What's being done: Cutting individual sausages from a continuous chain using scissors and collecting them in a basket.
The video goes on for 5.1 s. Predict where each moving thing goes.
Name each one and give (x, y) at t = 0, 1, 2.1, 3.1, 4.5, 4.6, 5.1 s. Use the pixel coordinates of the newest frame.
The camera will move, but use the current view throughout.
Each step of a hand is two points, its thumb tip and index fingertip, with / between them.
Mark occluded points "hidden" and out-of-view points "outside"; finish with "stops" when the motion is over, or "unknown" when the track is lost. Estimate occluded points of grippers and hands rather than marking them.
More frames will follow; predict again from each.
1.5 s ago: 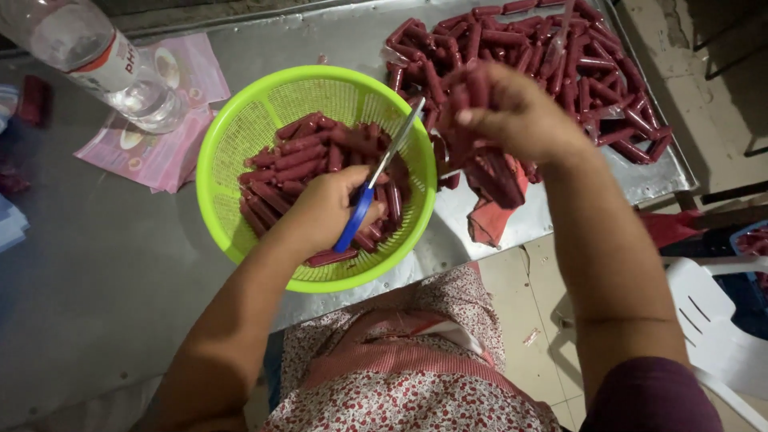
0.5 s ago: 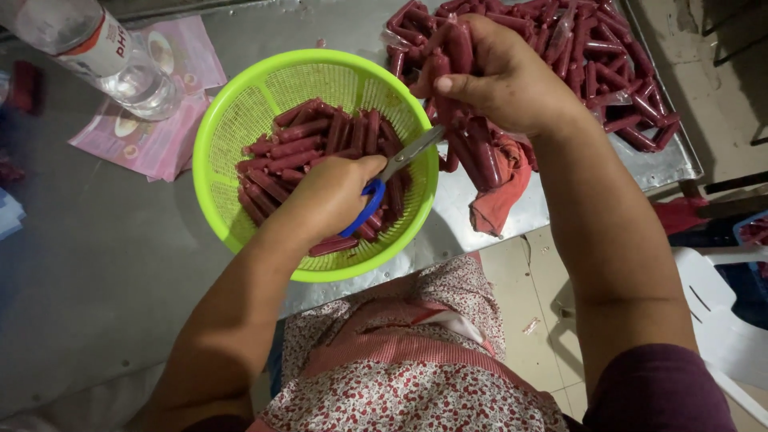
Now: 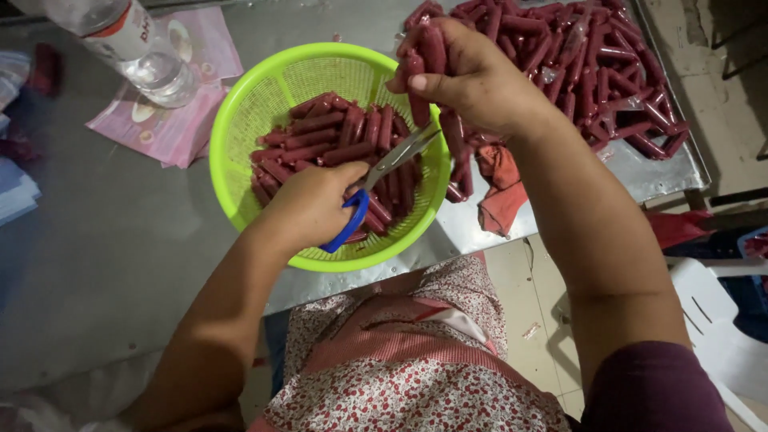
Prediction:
blue-handled scissors: (368, 184) (390, 164) (350, 184) (404, 287) (371, 235) stops
bunch of linked red sausages: (434, 84) (428, 65) hidden hidden hidden hidden hidden
short chain of red sausages: hidden hidden hidden (466, 190) (445, 180) (461, 177) (461, 177)
left hand: (352, 201)/(359, 196) (370, 189)/(379, 164) (358, 202)/(352, 174) (431, 300)/(437, 267) (397, 254)/(390, 258) (402, 253)/(396, 257) (394, 256)/(389, 260)
right hand: (411, 81)/(406, 53) (411, 54)/(406, 36) (475, 96)/(508, 53) (469, 216)/(461, 184) (454, 187)/(464, 180) (473, 174)/(479, 171) (476, 187)/(477, 177)

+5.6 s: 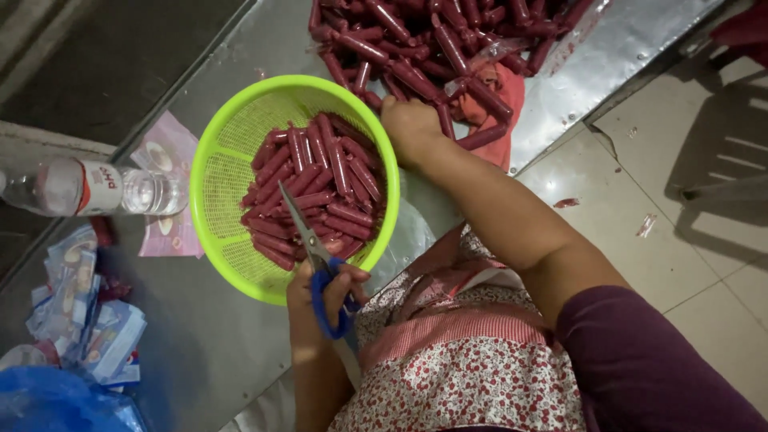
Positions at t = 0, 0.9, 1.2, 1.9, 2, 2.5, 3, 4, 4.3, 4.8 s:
blue-handled scissors: (319, 260) (325, 263) (415, 292) (356, 268) (343, 269) (326, 272) (303, 270) (300, 236) (321, 240) (328, 219)
short chain of red sausages: (420, 114) (463, 145) (454, 153) (363, 161) (355, 175) (361, 210) (351, 168) (349, 147) (332, 151) (326, 159)
left hand: (350, 268)/(346, 273) (359, 272)/(350, 247) (437, 309)/(437, 277) (376, 295)/(383, 250) (364, 297)/(370, 253) (353, 294)/(346, 252) (329, 289)/(321, 252) (323, 254)/(321, 239) (336, 262)/(334, 226) (346, 247)/(341, 214)
right hand: (386, 121)/(394, 116) (485, 125)/(479, 142) (482, 162)/(468, 165) (406, 183)/(388, 191) (393, 196)/(379, 204) (393, 216)/(380, 221) (377, 181)/(364, 179) (380, 177)/(364, 161) (337, 176)/(316, 157) (344, 192)/(321, 153)

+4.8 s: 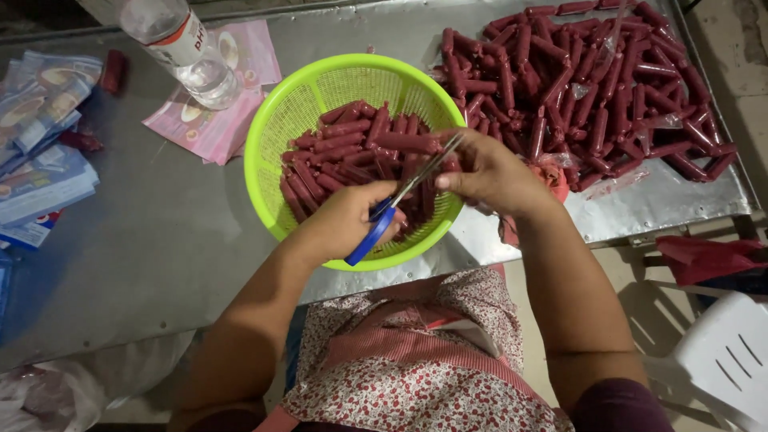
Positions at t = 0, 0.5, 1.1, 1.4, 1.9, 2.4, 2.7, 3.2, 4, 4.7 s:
blue-handled scissors: (397, 200) (378, 176) (402, 203) (393, 187) (415, 203) (406, 181) (393, 166) (376, 179) (382, 207) (378, 209)
short chain of red sausages: (437, 150) (476, 164) (454, 158) (459, 133) (472, 125) (452, 133) (454, 110) hidden hidden hidden
long chain of red sausages: hidden hidden hidden hidden hidden hidden hidden (569, 57) (514, 158) (490, 133)
left hand: (400, 233)/(408, 203) (387, 212)/(397, 183) (409, 233)/(423, 196) (406, 215)/(416, 187) (421, 236)/(422, 215) (417, 213)/(423, 177) (409, 195)/(412, 169) (395, 204)/(399, 181) (396, 231)/(396, 200) (397, 231)/(391, 202)
right hand: (437, 186)/(430, 144) (473, 177)/(465, 161) (446, 190)/(445, 158) (467, 164)/(470, 144) (474, 163)/(475, 138) (455, 162)/(461, 130) (470, 136)/(471, 115) outside (515, 164)/(512, 171) (474, 127)/(480, 113)

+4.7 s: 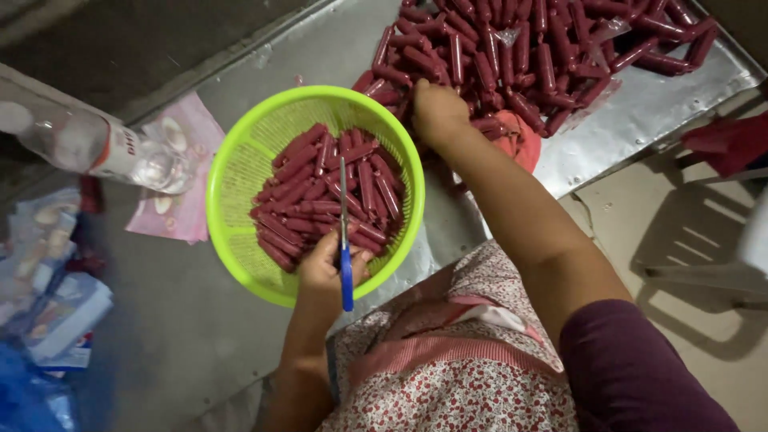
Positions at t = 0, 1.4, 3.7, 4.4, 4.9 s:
blue-handled scissors: (344, 240) (467, 263) (456, 291) (438, 300) (426, 300)
long chain of red sausages: (442, 114) (489, 192) hidden (474, 179) (465, 180)
left hand: (368, 256)/(356, 227) (479, 289)/(480, 259) (464, 310)/(458, 284) (448, 320)/(442, 296) (436, 319)/(432, 293)
right hand: (422, 115)/(424, 98) (496, 217)/(506, 191) unknown

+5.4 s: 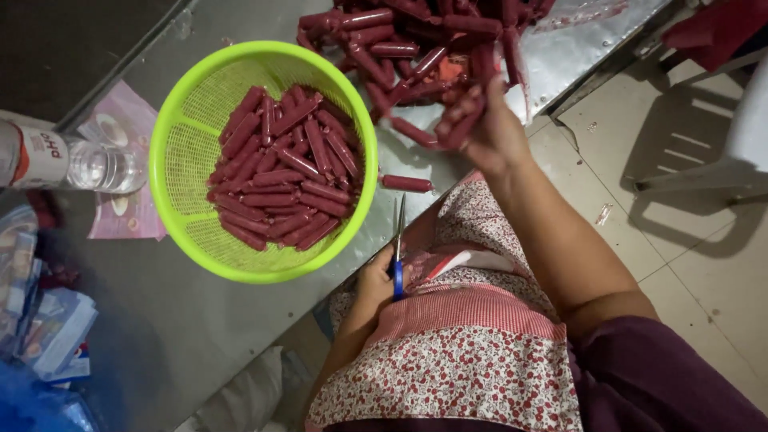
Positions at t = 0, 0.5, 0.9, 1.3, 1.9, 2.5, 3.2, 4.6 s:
blue-handled scissors: (398, 254) (387, 259) (382, 264) (385, 261) (386, 264) (293, 179) (243, 160) (227, 192)
long chain of red sausages: (458, 122) (468, 79) (401, 173) (397, 164) (451, 77) (432, 30) outside (225, 103)
left hand: (410, 268)/(401, 243) (402, 277)/(394, 252) (399, 281)/(389, 261) (401, 278)/(390, 255) (398, 282)/(387, 262) (329, 187)/(322, 172) (271, 159)/(271, 145) (245, 202)/(244, 185)
right hand: (502, 75)/(474, 98) (446, 82)/(443, 76) (392, 173)/(386, 170) (384, 163)/(387, 162) (457, 36)/(450, 57) (417, 48)/(417, 39) outside (233, 117)/(241, 136)

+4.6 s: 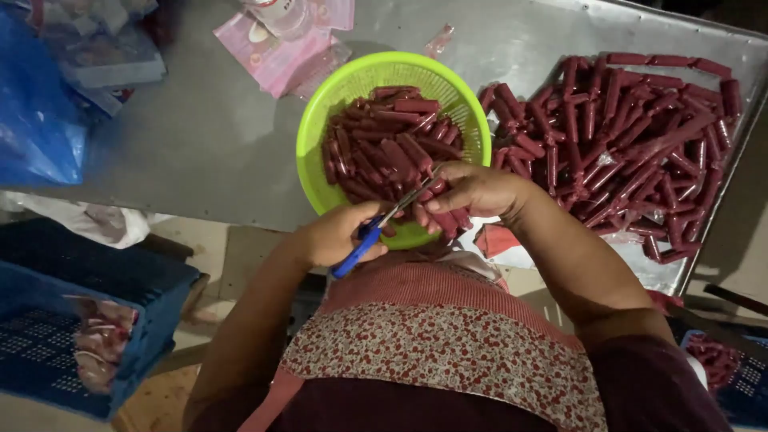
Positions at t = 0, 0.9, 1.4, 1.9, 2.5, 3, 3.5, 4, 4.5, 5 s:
blue-handled scissors: (382, 224) (408, 242) (414, 234) (391, 227) (394, 223) (389, 215) (344, 221) (386, 243) (388, 240) (394, 239)
long chain of red sausages: (432, 190) (454, 180) (451, 197) (470, 180) (421, 165) (402, 153) (412, 180) (414, 177) (443, 202) (447, 208)
left hand: (390, 250)/(391, 226) (401, 257)/(413, 218) (424, 259)/(428, 227) (399, 249)/(400, 220) (385, 236)/(395, 201) (381, 230)/(383, 197) (344, 247)/(339, 219) (395, 263)/(391, 234) (401, 259)/(404, 236) (407, 261)/(411, 237)
right hand: (429, 206)/(419, 211) (438, 162)/(427, 128) (446, 219)/(436, 207) (452, 178)/(452, 172) (408, 172)/(401, 152) (396, 155)/(400, 120) (411, 194)/(400, 177) (426, 178)/(421, 166) (434, 196)/(427, 149) (439, 204)/(434, 141)

